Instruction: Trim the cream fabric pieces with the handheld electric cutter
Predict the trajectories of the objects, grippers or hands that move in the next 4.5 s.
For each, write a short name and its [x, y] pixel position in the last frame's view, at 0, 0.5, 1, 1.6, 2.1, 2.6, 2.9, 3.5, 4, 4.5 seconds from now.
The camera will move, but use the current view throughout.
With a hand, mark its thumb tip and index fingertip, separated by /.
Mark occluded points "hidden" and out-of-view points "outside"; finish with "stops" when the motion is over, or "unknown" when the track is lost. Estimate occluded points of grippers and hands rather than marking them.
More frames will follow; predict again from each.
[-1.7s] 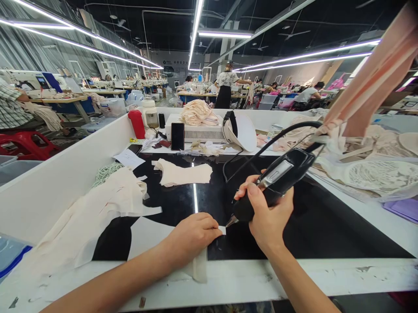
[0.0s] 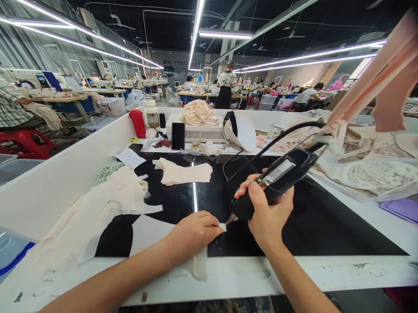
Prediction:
black handheld electric cutter: [274, 181] [276, 181] [276, 181] [277, 181] [278, 180] [276, 178] [264, 179] [271, 180] [273, 184] [281, 185]
left hand: [218, 232]/[221, 234] [214, 235]/[216, 237] [207, 234]/[214, 236] [210, 240]/[217, 240] stops
right hand: [247, 180]/[264, 180] [247, 181]/[265, 180] [248, 180]/[266, 178] [249, 181]/[266, 179] [249, 181]/[268, 178] [249, 178]/[267, 175] [238, 179]/[255, 173] [245, 178]/[263, 174] [244, 183]/[261, 177] [250, 185]/[268, 178]

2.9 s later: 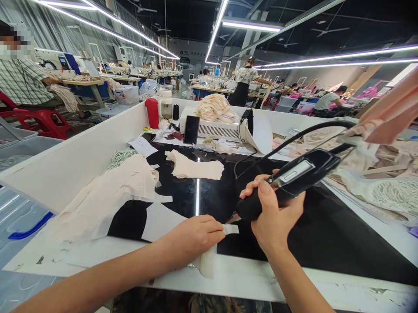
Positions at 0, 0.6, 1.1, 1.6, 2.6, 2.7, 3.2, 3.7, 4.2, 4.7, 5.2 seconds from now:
black handheld electric cutter: [287, 183] [294, 185] [298, 190] [307, 192] [318, 206] [319, 208] [324, 215] [321, 210] [285, 194] [277, 189] [283, 193]
left hand: [215, 239]/[225, 239] [213, 238]/[225, 239] [215, 238]/[226, 239] [215, 238]/[226, 238] [198, 232]/[211, 237] [199, 233]/[211, 237] [210, 246]/[208, 242] [223, 275]/[221, 239] [222, 278]/[222, 239] [222, 274]/[222, 242] [211, 260]/[212, 241]
right hand: [258, 179]/[276, 176] [265, 180]/[284, 178] [265, 185]/[283, 181] [271, 187]/[290, 183] [272, 199]/[297, 204] [272, 200]/[297, 206] [273, 204]/[301, 208] [272, 203]/[295, 207] [249, 190]/[270, 189] [243, 187]/[262, 185] [244, 190]/[266, 191]

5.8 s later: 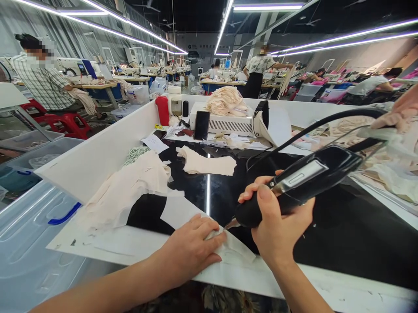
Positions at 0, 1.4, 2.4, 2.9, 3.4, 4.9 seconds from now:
black handheld electric cutter: [297, 183] [329, 191] [312, 194] [312, 194] [314, 193] [291, 174]
left hand: [219, 256]/[226, 239] [206, 216]/[213, 213] [225, 247]/[228, 247] [221, 239]/[226, 236] [219, 239]/[224, 235] [221, 243]/[227, 237]
right hand: [255, 181]/[278, 181] [278, 189]/[301, 182] [266, 193]/[286, 186] [266, 193]/[286, 186] [265, 192]/[286, 185] [252, 174]/[275, 170]

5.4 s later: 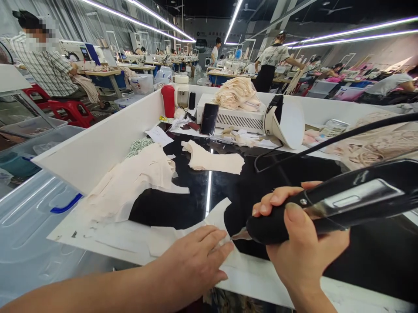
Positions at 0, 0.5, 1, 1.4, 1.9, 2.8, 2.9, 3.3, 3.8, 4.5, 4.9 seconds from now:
black handheld electric cutter: [340, 205] [353, 205] [349, 205] [344, 196] [331, 190] [336, 194] [337, 193] [334, 192] [327, 188] [308, 175] [296, 170]
cream fabric piece: [197, 237] [203, 233] [202, 233] [202, 232] [202, 234] [197, 244] [197, 243] [196, 243] [197, 248] stops
left hand: [232, 278]/[233, 249] [221, 251]/[223, 237] [220, 257]/[227, 238] [221, 257]/[227, 239] [221, 257]/[228, 238] [220, 218]/[224, 220] [218, 217]/[223, 219] [214, 232]/[223, 226] [216, 246]/[223, 230] stops
right hand: [281, 197]/[303, 188] [279, 198]/[303, 189] [278, 196]/[301, 189] [280, 187]/[305, 183] [270, 184]/[298, 180] [271, 186]/[296, 183] [272, 187]/[296, 183] [271, 187]/[296, 183] [273, 185]/[301, 182] [266, 174]/[293, 174] [262, 169]/[288, 169]

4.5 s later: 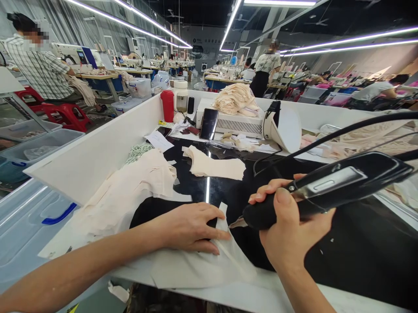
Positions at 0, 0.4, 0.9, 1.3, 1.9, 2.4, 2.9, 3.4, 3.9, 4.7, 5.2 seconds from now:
black handheld electric cutter: hidden hidden [325, 181] [391, 184] hidden hidden hidden hidden hidden hidden hidden
cream fabric piece: [203, 261] [203, 261] [214, 251] [212, 246] outside [249, 267] [222, 229] [218, 188] [213, 167] stops
left hand: [221, 258]/[229, 239] [223, 257]/[230, 238] [219, 239]/[230, 227] [215, 219]/[221, 219] [258, 264]/[259, 271] [215, 204]/[219, 214] [216, 197]/[216, 207] [208, 165]/[199, 177] [200, 158]/[196, 157] [165, 164]/[158, 166] [143, 170]/[139, 176]
right hand: [273, 183]/[300, 182] [268, 177]/[294, 177] [269, 175]/[289, 177] [300, 179]/[307, 168] [263, 228]/[230, 232] [240, 217]/[235, 222] [214, 196]/[212, 204] [219, 182]/[220, 185] [226, 158]/[229, 158] [208, 204]/[203, 201] [206, 212]/[200, 213]

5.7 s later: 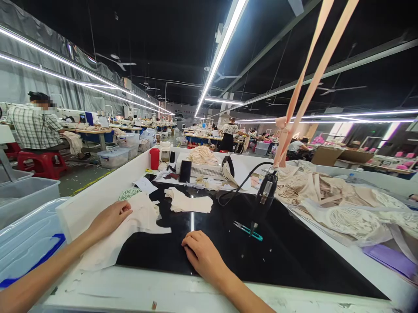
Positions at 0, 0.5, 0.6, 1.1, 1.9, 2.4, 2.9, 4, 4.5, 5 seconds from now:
cream fabric piece: [129, 224] [129, 224] [129, 224] [129, 224] [129, 224] [145, 218] [175, 266] [185, 260] [188, 265] [190, 272]
left hand: [132, 210]/[128, 214] [133, 209]/[130, 215] [135, 209]/[133, 213] [139, 206]/[136, 204] [143, 207]/[141, 205] [152, 197]/[147, 206] [193, 234]/[181, 246] [195, 232]/[188, 242] [204, 263]/[205, 268] [207, 276]/[216, 274]
right hand: [188, 247]/[181, 249] [189, 245]/[183, 249] [190, 245]/[184, 249] [190, 247]/[186, 248] [189, 252]/[184, 251] [186, 242]/[184, 236] [186, 258]/[175, 255] [189, 268]/[199, 280] [221, 279]/[224, 282] [257, 226]/[263, 207]

